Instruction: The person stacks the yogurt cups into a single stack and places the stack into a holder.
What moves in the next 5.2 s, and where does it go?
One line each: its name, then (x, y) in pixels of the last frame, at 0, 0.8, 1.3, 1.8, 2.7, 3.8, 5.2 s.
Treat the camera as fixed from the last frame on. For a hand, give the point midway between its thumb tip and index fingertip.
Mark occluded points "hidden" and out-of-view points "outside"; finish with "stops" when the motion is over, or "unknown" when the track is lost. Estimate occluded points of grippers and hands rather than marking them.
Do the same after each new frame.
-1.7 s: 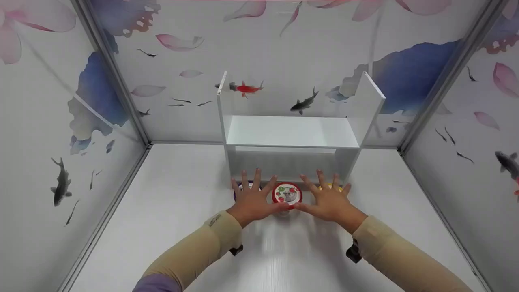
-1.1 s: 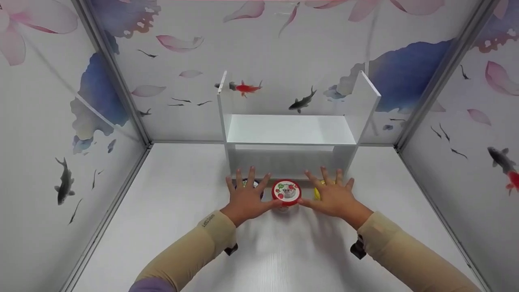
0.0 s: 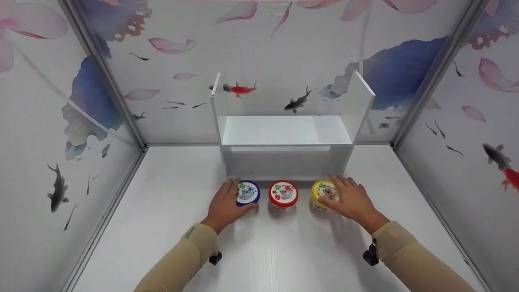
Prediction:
yogurt cup with yellow lid: (324, 195) (326, 195) (325, 195) (326, 196) (326, 196) (326, 196) (321, 183)
left hand: (252, 192) (250, 193) (244, 192) (239, 191) (228, 185) stops

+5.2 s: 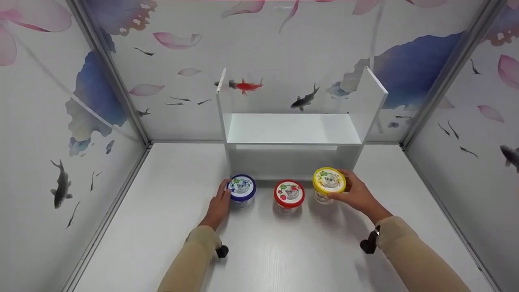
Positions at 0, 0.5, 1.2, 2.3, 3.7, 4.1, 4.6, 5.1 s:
yogurt cup with yellow lid: (328, 184) (325, 180) (317, 176) (302, 172) (281, 171) (276, 172) (269, 173) (264, 172)
right hand: (334, 183) (331, 177) (323, 174) (308, 170) (286, 168) (281, 170) (274, 171) (269, 170)

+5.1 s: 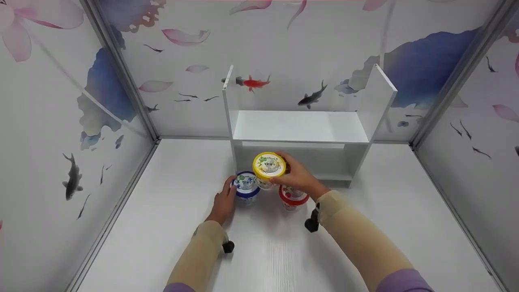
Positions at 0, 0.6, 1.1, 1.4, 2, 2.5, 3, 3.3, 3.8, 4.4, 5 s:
yogurt cup with yellow lid: (269, 170) (262, 170) (258, 170) (254, 171) (251, 171) (248, 172) stops
right hand: (275, 167) (267, 168) (263, 169) (260, 169) (256, 169) (254, 169) (254, 169) (254, 170) (254, 169) (255, 169) (269, 168)

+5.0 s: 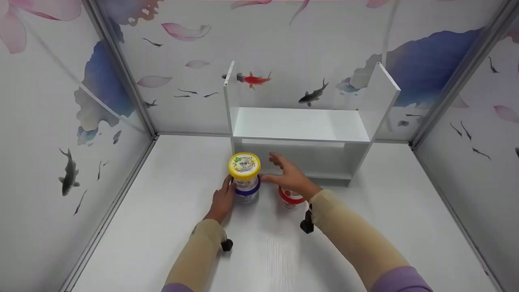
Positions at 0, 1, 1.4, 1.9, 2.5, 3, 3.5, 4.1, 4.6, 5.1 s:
yogurt cup with red lid: (292, 195) (292, 195) (292, 195) (292, 195) (295, 193) (295, 192) (295, 192) (295, 192) (296, 188) (296, 185)
right hand: (269, 166) (297, 174) (300, 180) (301, 189) (303, 191) (303, 192) (300, 192) (300, 191) (301, 186) (301, 183)

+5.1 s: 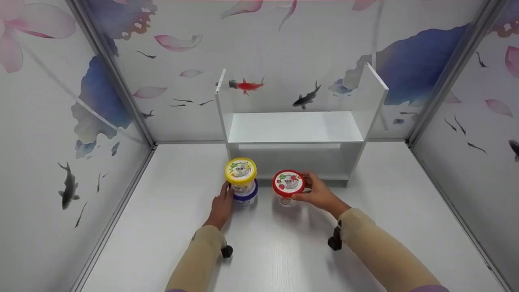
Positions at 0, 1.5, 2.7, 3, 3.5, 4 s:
yogurt cup with red lid: (288, 187) (284, 171) (273, 157) (271, 157) (264, 155) (258, 153)
right hand: (297, 186) (294, 171) (283, 156) (280, 154) (274, 152) (268, 150)

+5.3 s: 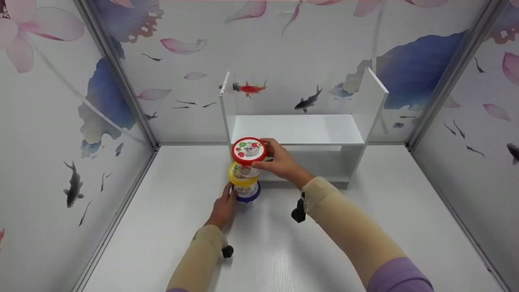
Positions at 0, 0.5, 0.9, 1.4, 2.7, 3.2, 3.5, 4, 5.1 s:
right hand: (258, 153) (255, 154) (253, 153) (252, 152) (318, 159) (354, 149) (368, 143) (370, 140) (369, 136)

